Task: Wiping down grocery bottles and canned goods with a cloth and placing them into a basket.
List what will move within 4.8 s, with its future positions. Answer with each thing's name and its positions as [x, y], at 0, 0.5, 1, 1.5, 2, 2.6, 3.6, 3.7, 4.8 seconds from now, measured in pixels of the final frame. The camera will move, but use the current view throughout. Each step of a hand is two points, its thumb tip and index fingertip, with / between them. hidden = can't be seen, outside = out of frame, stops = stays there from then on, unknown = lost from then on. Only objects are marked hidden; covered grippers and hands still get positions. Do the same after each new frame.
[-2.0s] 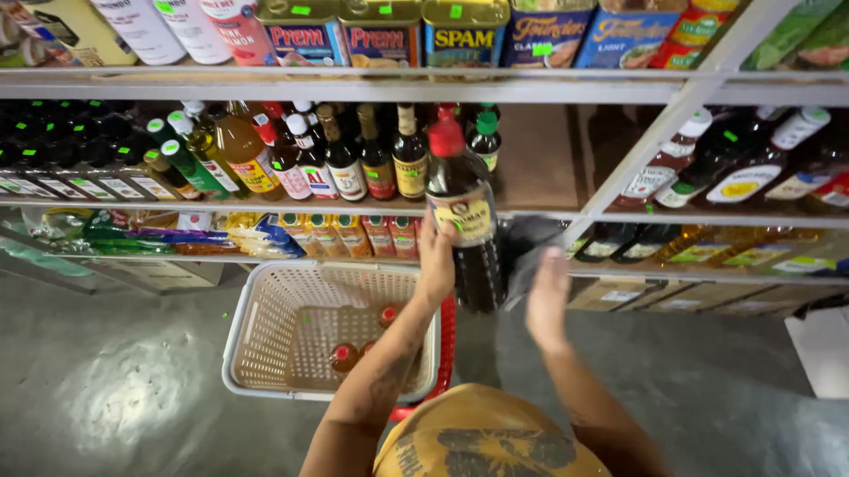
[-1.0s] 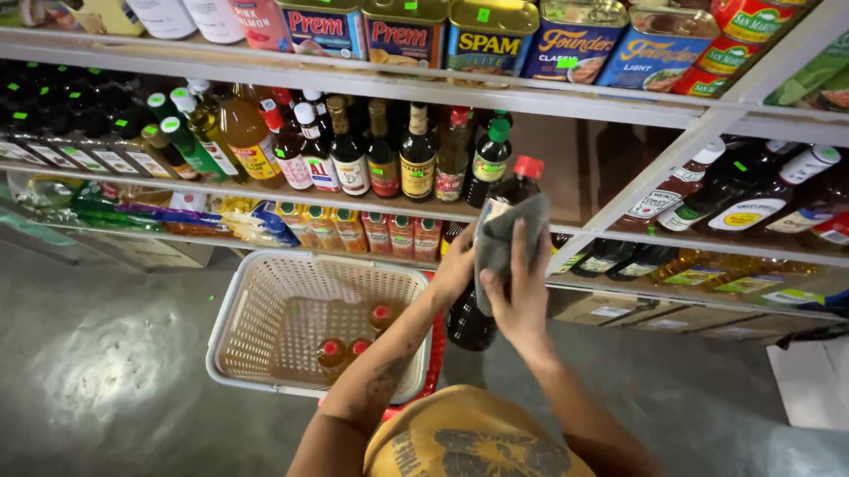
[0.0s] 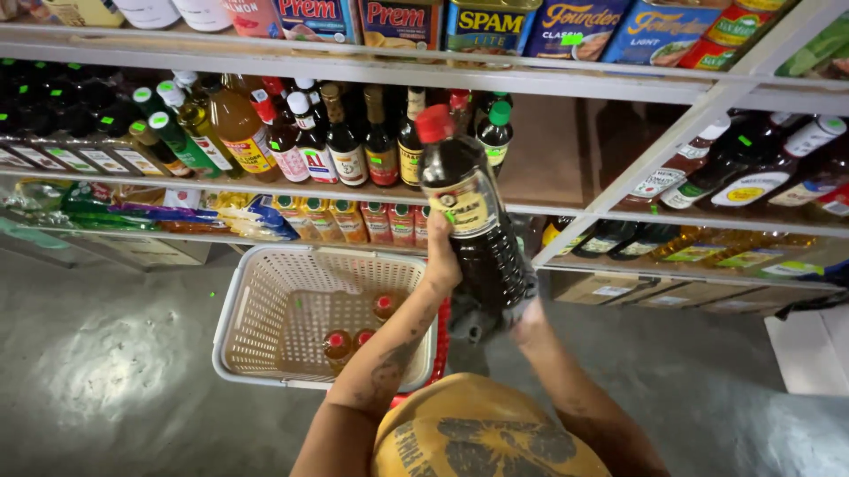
dark soy sauce bottle with red cap: [470, 219] [510, 237] [574, 206] [551, 162] [541, 154] [519, 154] hidden hidden [557, 114]
dark soy sauce bottle with red cap: hidden [392, 329] [392, 329] [392, 329] [392, 329] [392, 329] [433, 302] [430, 304] [457, 233]
gray cleaning cloth: [511, 291] [540, 268] [551, 231] [560, 202] [547, 205] hidden hidden hidden [524, 176]
left hand: [440, 217]/[447, 191] [518, 258]/[488, 206] [585, 230]/[587, 161] [553, 165]/[534, 148] [547, 183]/[522, 175] [540, 163]/[520, 164] [420, 274]/[416, 288] [433, 300]/[430, 310] [465, 229]/[450, 204]
right hand: [524, 246]/[504, 242] [516, 288]/[540, 236] [562, 230]/[581, 205] [535, 185]/[554, 185] [545, 196]/[556, 186] [538, 172]/[535, 187] [444, 286]/[434, 284] [441, 296]/[427, 288] [540, 143]/[538, 122]

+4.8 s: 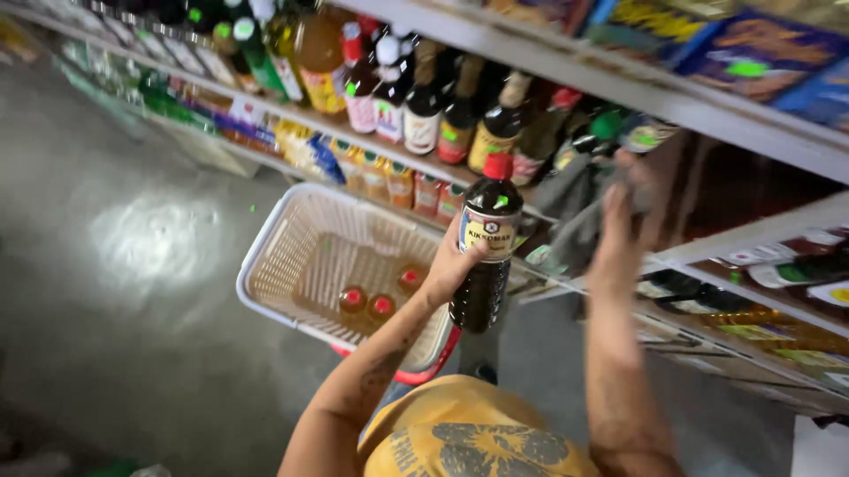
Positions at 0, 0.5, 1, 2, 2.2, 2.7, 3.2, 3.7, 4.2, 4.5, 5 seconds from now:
dark soy sauce bottle with red cap: [486, 246] [567, 259] [567, 250] [584, 270] [565, 254] [568, 231] [582, 239] [569, 233] [568, 221] [562, 229] [561, 242]
gray cleaning cloth: [580, 212] [577, 220] [575, 247] [582, 279] [558, 303] [563, 267] [562, 254] [563, 259] [573, 277] [548, 264] [563, 308]
left hand: [495, 245]/[488, 211] [541, 214]/[548, 195] [537, 213]/[542, 195] [559, 228]/[564, 205] [525, 206]/[541, 195] [548, 222]/[551, 205] [562, 228]/[568, 212] [543, 219]/[537, 197] [549, 220]/[537, 175] [546, 223]/[538, 216] [543, 180]/[532, 173]
right hand: [611, 183]/[617, 156] [579, 212]/[608, 176] [596, 233]/[601, 187] [596, 248]/[578, 230] [568, 278]/[533, 270] [556, 324]/[568, 246] [528, 283]/[529, 258] [522, 280]/[563, 244] [565, 289]/[569, 272] [548, 284]/[569, 236] [589, 267]/[547, 254]

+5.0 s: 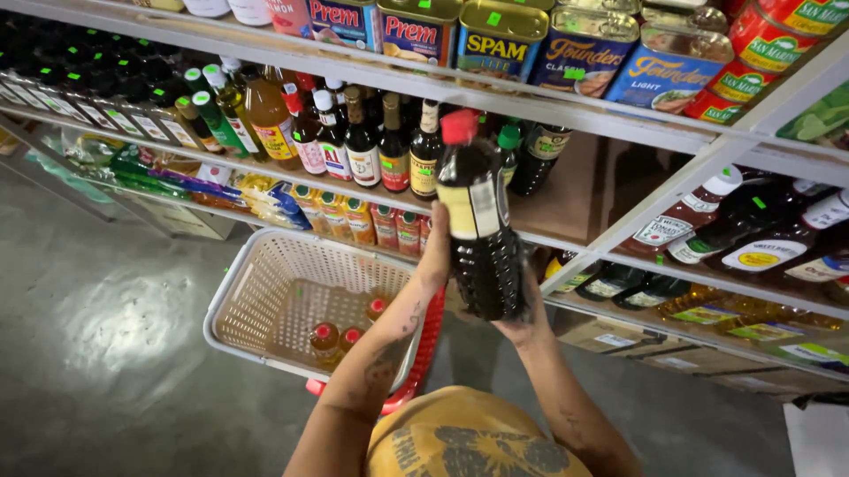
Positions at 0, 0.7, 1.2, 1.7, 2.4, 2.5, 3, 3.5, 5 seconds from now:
dark soy sauce bottle with red cap: [479, 223] [489, 228] [474, 222] [480, 231] [491, 244] stops
gray cleaning cloth: [515, 298] [513, 238] [511, 293] [534, 260] [525, 268] [522, 263] [511, 270] [507, 276] [526, 292]
small green price sticker: hidden hidden hidden hidden [522, 212] hidden hidden hidden [497, 238]
left hand: [457, 175]/[462, 179] [475, 218]/[488, 215] [437, 197]/[472, 201] [499, 234]/[481, 213] [509, 261]/[489, 230] [506, 260]/[486, 226] [497, 239]/[487, 230] [510, 245]/[492, 231] [503, 254]/[472, 201]
right hand: [529, 256]/[495, 253] [506, 254]/[512, 234] [529, 259]/[488, 272] [556, 244]/[540, 250] [514, 223]/[534, 219] [512, 225]/[535, 208] [502, 235]/[509, 225] [501, 240]/[512, 234] [527, 249]/[528, 247]

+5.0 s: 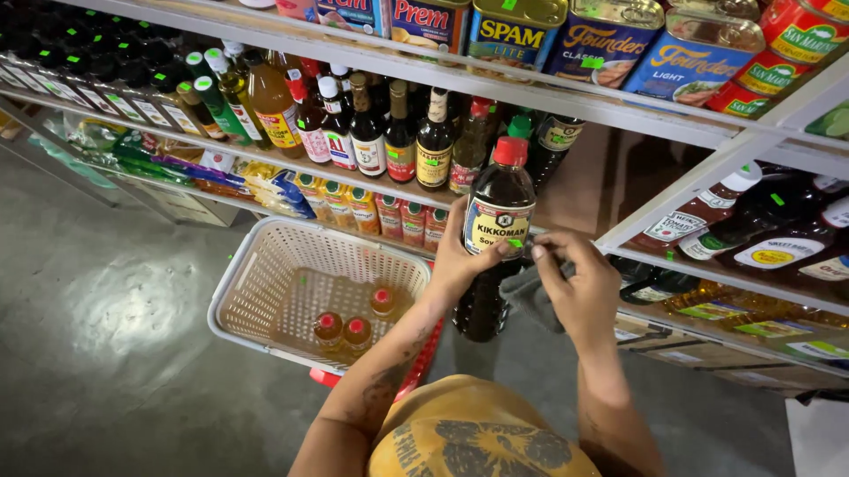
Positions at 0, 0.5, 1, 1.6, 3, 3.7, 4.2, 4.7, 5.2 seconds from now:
dark soy sauce bottle with red cap: [495, 241] [498, 245] [498, 243] [501, 256] [501, 245] [509, 257] [488, 257] [460, 257] [441, 270]
gray cleaning cloth: [533, 289] [533, 290] [535, 289] [551, 246] [531, 278] [537, 287] [516, 282] [547, 247] [496, 237]
small green price sticker: [516, 242] [514, 251] [516, 247] hidden hidden [516, 251] [540, 200] [567, 142] [567, 142]
left hand: [510, 249]/[479, 194] [510, 249]/[487, 195] [505, 244]/[488, 200] [517, 261]/[497, 211] [515, 251]/[488, 199] [514, 252]/[501, 212] [495, 243]/[480, 206] [452, 226]/[455, 208] [451, 250]/[443, 220]
right hand: [536, 245]/[536, 243] [519, 252]/[528, 251] [524, 250]/[528, 250] [521, 235]/[530, 230] [520, 244]/[525, 238] [510, 252]/[543, 203] [490, 244]/[520, 203] [588, 215]/[580, 191] [517, 207]/[499, 203]

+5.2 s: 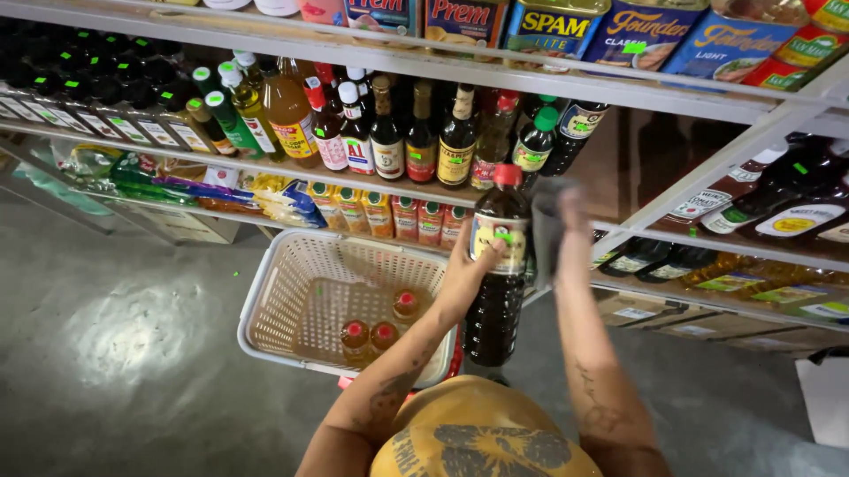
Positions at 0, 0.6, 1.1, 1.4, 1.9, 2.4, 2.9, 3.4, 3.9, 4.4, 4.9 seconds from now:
dark soy sauce bottle with red cap: [497, 265] [544, 215] [652, 191] [628, 167] [608, 139] [593, 151] [583, 148] [581, 146] [567, 155] [574, 150] [615, 126]
gray cleaning cloth: [548, 228] [533, 276] [558, 237] [571, 218] [589, 190] [582, 206] [569, 214] [582, 201] [568, 217] [565, 226] [588, 217]
left hand: [509, 244]/[491, 215] [536, 208]/[505, 179] [626, 241]/[630, 168] [609, 200]/[621, 142] [580, 163]/[572, 132] [575, 204]/[556, 179] [566, 200]/[545, 178] [563, 198]/[540, 178] [571, 203]/[539, 184] [572, 206]/[540, 186] [572, 244]/[567, 221]
right hand: [573, 196]/[546, 193] [509, 283]/[562, 230] [587, 255]/[608, 208] [587, 211]/[606, 181] [571, 185]/[595, 163] [566, 203]/[589, 194] [561, 201]/[581, 184] [585, 174]/[591, 160] [564, 201]/[571, 200] [551, 197]/[569, 188] [577, 210]/[595, 191]

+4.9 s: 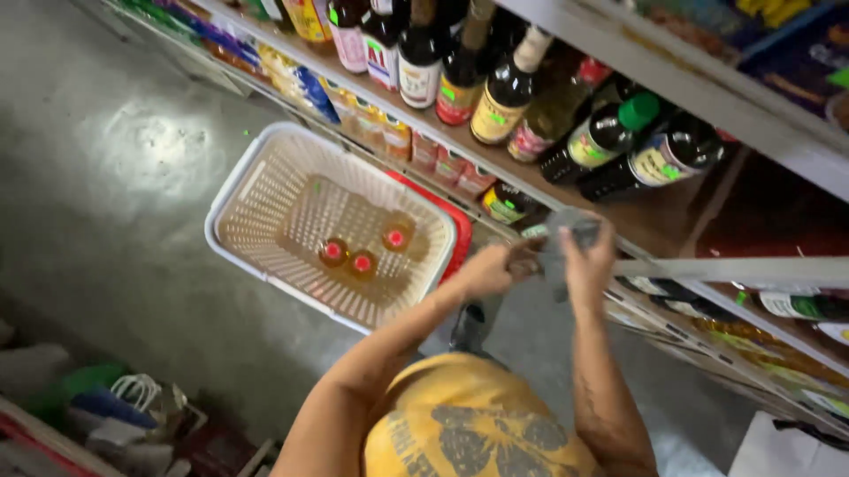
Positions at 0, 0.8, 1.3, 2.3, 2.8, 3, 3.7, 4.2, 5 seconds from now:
gray cleaning cloth: [566, 245] [602, 218] [625, 201] [395, 285] [439, 257] [523, 226] [483, 275] [517, 287] [412, 292]
golden mirin bottle with red cap: [362, 266] [362, 266] [362, 266] [378, 279] [393, 272] [400, 249] [500, 263] [488, 228] [409, 232]
left hand: [535, 275]/[542, 244] [600, 197]/[600, 215] [648, 237]/[662, 208] [381, 279]/[378, 272] [413, 311]/[393, 252] [401, 252]/[406, 224] [478, 233]/[497, 206] [492, 232]/[477, 155] [419, 210]/[413, 151]
right hand: [558, 233]/[585, 218] [602, 189]/[611, 189] [654, 215]/[647, 218] [390, 289]/[389, 267] [426, 252]/[432, 212] [585, 228]/[590, 218] [454, 295]/[459, 257] [503, 288]/[517, 256] [379, 305]/[454, 241]

